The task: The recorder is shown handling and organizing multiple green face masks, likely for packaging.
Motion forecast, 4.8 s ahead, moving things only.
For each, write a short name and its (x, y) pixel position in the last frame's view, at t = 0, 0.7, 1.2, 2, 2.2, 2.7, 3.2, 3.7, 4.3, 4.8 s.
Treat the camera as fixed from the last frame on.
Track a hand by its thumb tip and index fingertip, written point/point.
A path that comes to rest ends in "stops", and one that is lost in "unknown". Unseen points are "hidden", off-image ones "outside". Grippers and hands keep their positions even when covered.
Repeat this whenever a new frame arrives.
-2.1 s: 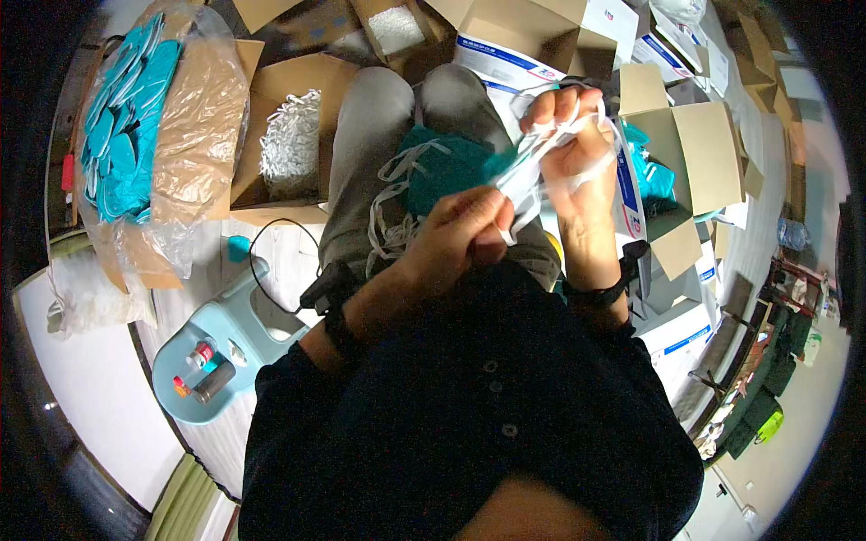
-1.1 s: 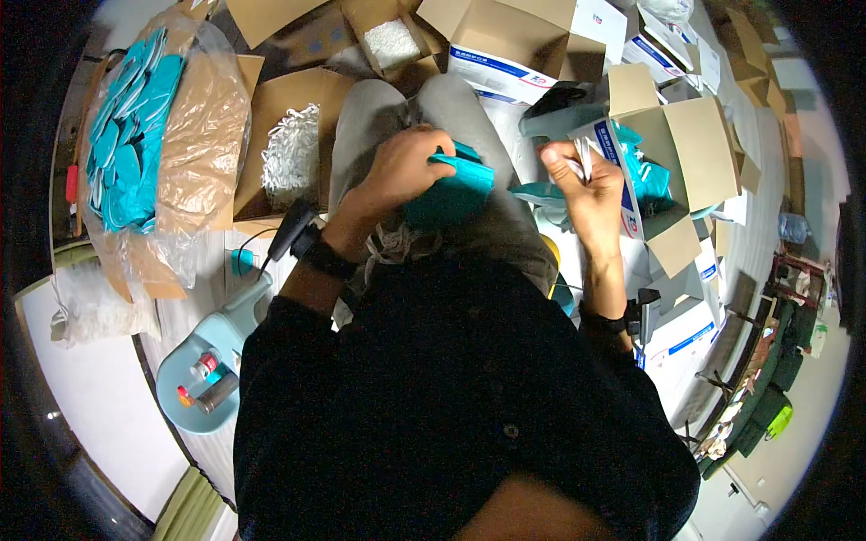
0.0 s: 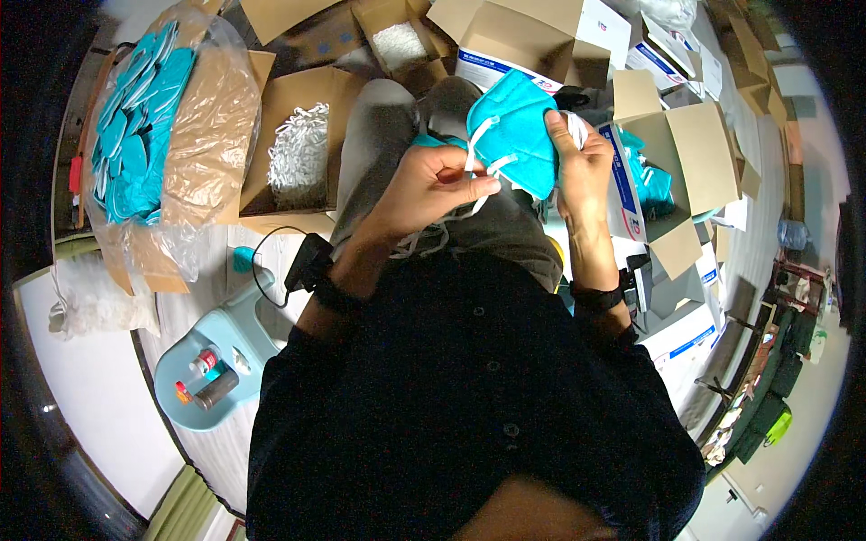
bunch of teal masks with white straps: hidden (538, 166) (587, 167) (558, 171) (549, 154) (545, 182) (529, 217) (526, 240) (525, 241) (592, 151)
teal folded face mask: (514, 133) (481, 150) (474, 164) (549, 151) (536, 181) hidden hidden hidden hidden hidden
teal folded face mask: hidden hidden hidden (441, 165) (441, 165) (452, 170) (463, 170) (494, 173) (513, 173) (469, 168)
left hand: (494, 184)/(490, 191) (433, 138)/(455, 160) (468, 157)/(462, 185) (460, 244)/(462, 255) (456, 203)/(459, 226) (433, 168)/(438, 176) (442, 163)/(446, 165) (422, 142)/(430, 143) (465, 209)/(465, 205) (434, 179)/(442, 174)
right hand: (549, 117)/(548, 132) (543, 117)/(537, 112) (473, 158)/(476, 158) (548, 88)/(557, 100) (533, 111)/(538, 123) (610, 139)/(596, 160) (549, 158)/(547, 153) (529, 140)/(518, 144) (534, 126)/(528, 133) (497, 164)/(489, 135)

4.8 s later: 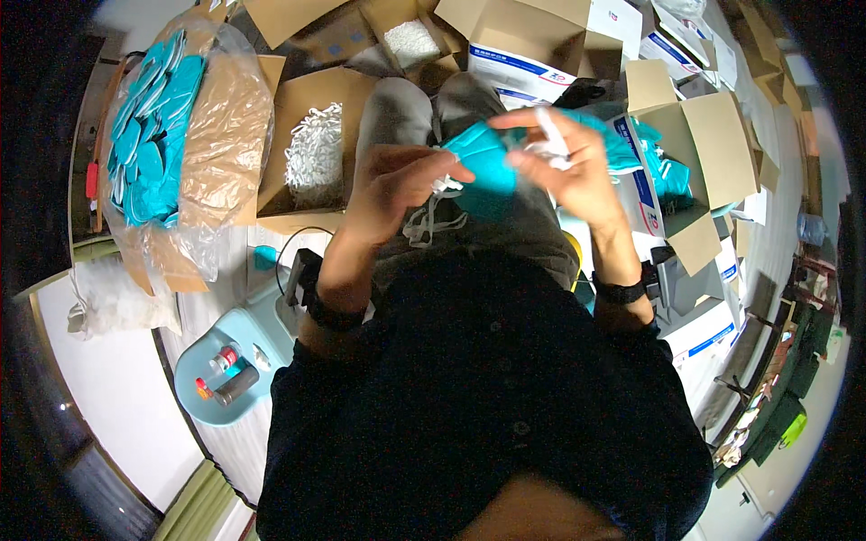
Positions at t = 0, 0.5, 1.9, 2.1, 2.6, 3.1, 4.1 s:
bunch of teal masks with white straps: (606, 146) (586, 178) (564, 180) (567, 194) (535, 175) (529, 180) (490, 201)
teal folded face mask: hidden hidden (475, 169) (487, 172) (518, 96) (524, 88) (418, 125)
left hand: (446, 176)/(456, 171) (488, 188)/(489, 197) (468, 130)/(457, 136) (466, 148)/(459, 145) (456, 82)/(451, 78) (492, 138)/(488, 138) (464, 159)/(462, 171)
right hand: (511, 161)/(502, 132) (497, 149)/(489, 144) (635, 156)/(605, 145) (598, 150)/(600, 164) (554, 109)/(544, 114) (569, 95)/(551, 97) (461, 160)/(444, 138)

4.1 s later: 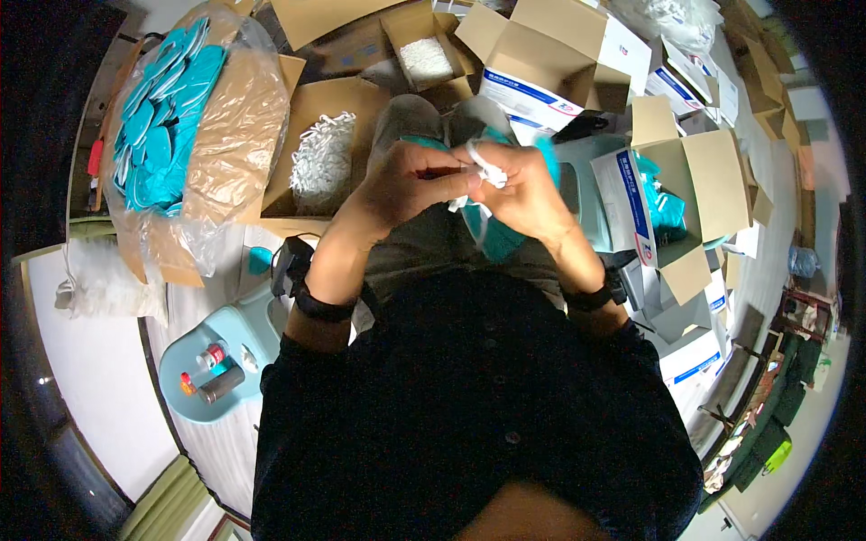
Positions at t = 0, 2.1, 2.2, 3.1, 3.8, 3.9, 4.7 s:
bunch of teal masks with white straps: (495, 223) (458, 103) (461, 96) (507, 113) (409, 192) (411, 194) (416, 186)
teal folded face mask: hidden hidden hidden (533, 147) (364, 219) (366, 217) (347, 223)
left hand: (474, 182)/(470, 193) (434, 175)/(454, 179) (427, 173)/(447, 175) (405, 84)/(411, 89) (368, 130)/(407, 149) (368, 126)/(405, 144) (347, 195)/(355, 180)
right hand: (469, 182)/(455, 160) (551, 89)/(543, 91) (547, 90)/(539, 94) (476, 178)/(470, 176) (439, 285)/(421, 274) (439, 288)/(419, 276) (446, 178)/(454, 165)

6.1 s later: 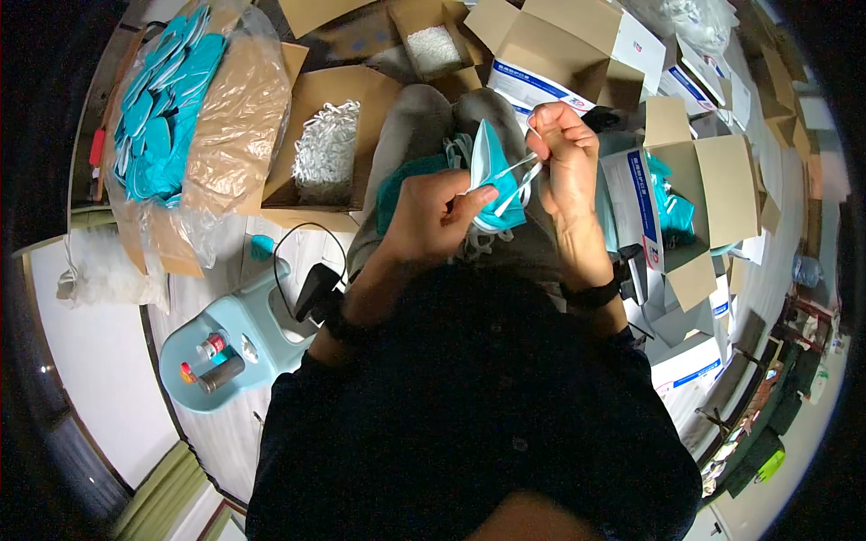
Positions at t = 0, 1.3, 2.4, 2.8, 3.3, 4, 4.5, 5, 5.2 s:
teal folded face mask: (492, 173) (484, 149) (438, 130) (293, 136) (327, 243) (396, 280) (430, 267) (421, 269) (414, 285)
teal folded face mask: (403, 189) (403, 189) (403, 189) (403, 189) (409, 198) (421, 184) (414, 162) (375, 178) (351, 182)
left hand: (489, 196)/(462, 211) (437, 179)/(442, 179) (436, 156)/(427, 170) (273, 149)/(278, 153) (318, 193)/(328, 193) (403, 196)/(395, 209) (425, 185)/(418, 175) (397, 195)/(383, 181) (363, 211)/(339, 194)
right hand: (538, 114)/(532, 119) (500, 156)/(499, 144) (450, 189)/(456, 173) (543, 180)/(542, 183) (432, 222)/(436, 209) (515, 132)/(517, 139) (446, 195)/(454, 181) (462, 160)/(469, 153) (504, 135)/(504, 131)

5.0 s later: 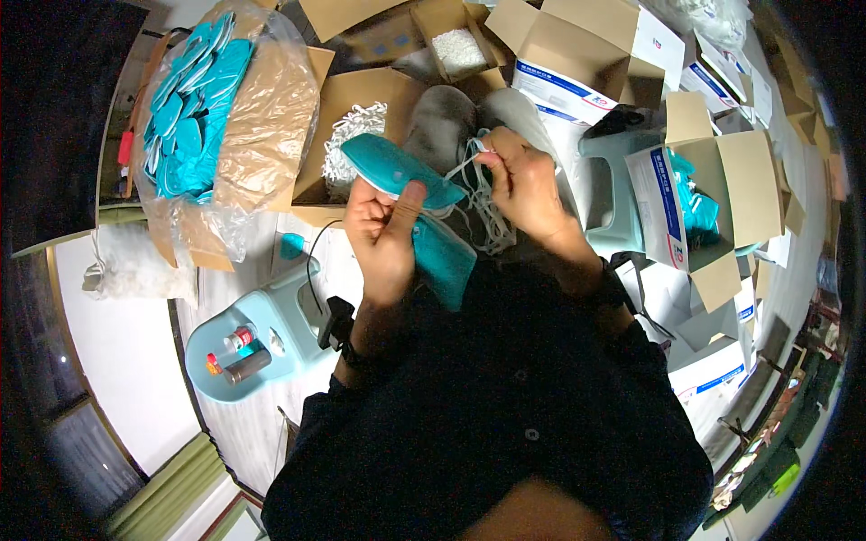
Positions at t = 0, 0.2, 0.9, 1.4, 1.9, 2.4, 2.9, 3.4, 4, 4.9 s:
bunch of teal masks with white straps: (496, 161) (496, 161) (496, 161) (496, 161) (496, 161) (496, 161) (476, 161) (490, 146) stops
teal folded face mask: (444, 260) (436, 274) (427, 254) (456, 251) (407, 231) (377, 196) (410, 222) (459, 247) (449, 279) (402, 274)
teal folded face mask: (399, 170) (375, 174) (456, 143) (469, 175) (434, 126) (376, 149) hidden hidden hidden hidden
teal folded face mask: hidden hidden hidden hidden hidden hidden hidden (473, 168) (488, 200) (444, 246)
left hand: (421, 188)/(408, 175) (388, 202)/(365, 185) (431, 181)/(414, 174) (426, 183)/(425, 183) (394, 154)/(403, 159) (345, 162)/(353, 159) (394, 162)/(399, 176) (475, 174)/(460, 176) (471, 217)/(461, 220) (391, 232)/(397, 218)
right hand: (485, 156)/(492, 149) (526, 132)/(526, 128) (485, 164)/(484, 164) (477, 189)/(492, 195) (449, 191)/(453, 179) (448, 260)/(455, 255) (492, 175)/(492, 157) (495, 170)/(496, 162) (568, 126)/(566, 126) (530, 220)/(530, 219)

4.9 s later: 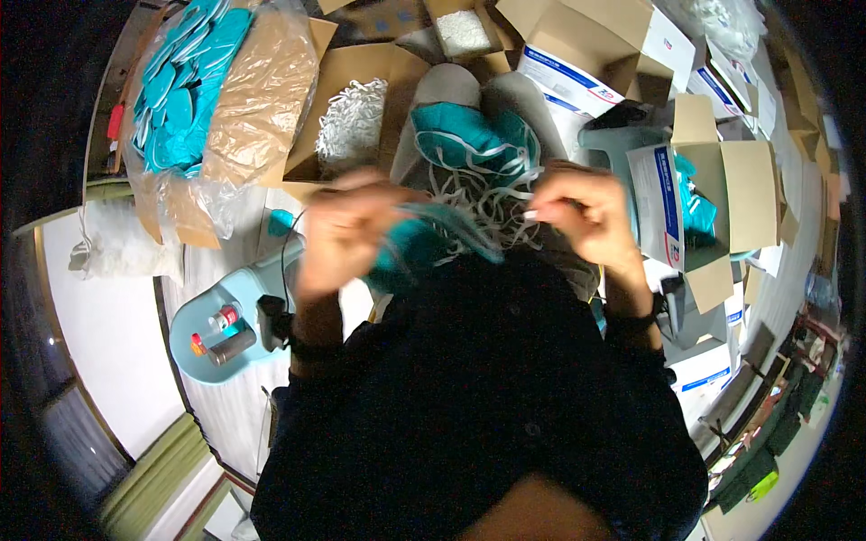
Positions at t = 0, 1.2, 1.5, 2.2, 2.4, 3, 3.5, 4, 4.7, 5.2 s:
teal folded face mask: (403, 254) (405, 215) (397, 219) (373, 217) (414, 245) (442, 224) (434, 233) (448, 260) (417, 245) (418, 248)
teal folded face mask: (449, 227) (408, 93) (385, 122) hidden hidden hidden hidden hidden hidden hidden
teal folded face mask: (449, 133) (449, 133) (449, 133) (440, 125) (436, 129) (455, 115) (442, 129) (451, 165) (462, 168) (465, 209)
left hand: (394, 210)/(402, 195) (389, 125)/(397, 117) (352, 142)/(351, 134) (368, 152)/(376, 177) (426, 177)/(425, 182) (453, 159)/(450, 155) (426, 157)/(433, 158) (431, 181)/(436, 176) (415, 173)/(437, 163) (421, 189)/(437, 184)
right hand: (541, 208)/(541, 206) (453, 173)/(444, 138) (459, 185)/(454, 182) (457, 156)/(463, 147) (461, 161)/(461, 151) (470, 151)/(472, 149) (470, 171)/(478, 149) (501, 133)/(498, 131) (487, 163)/(488, 159) (472, 176)/(466, 146)

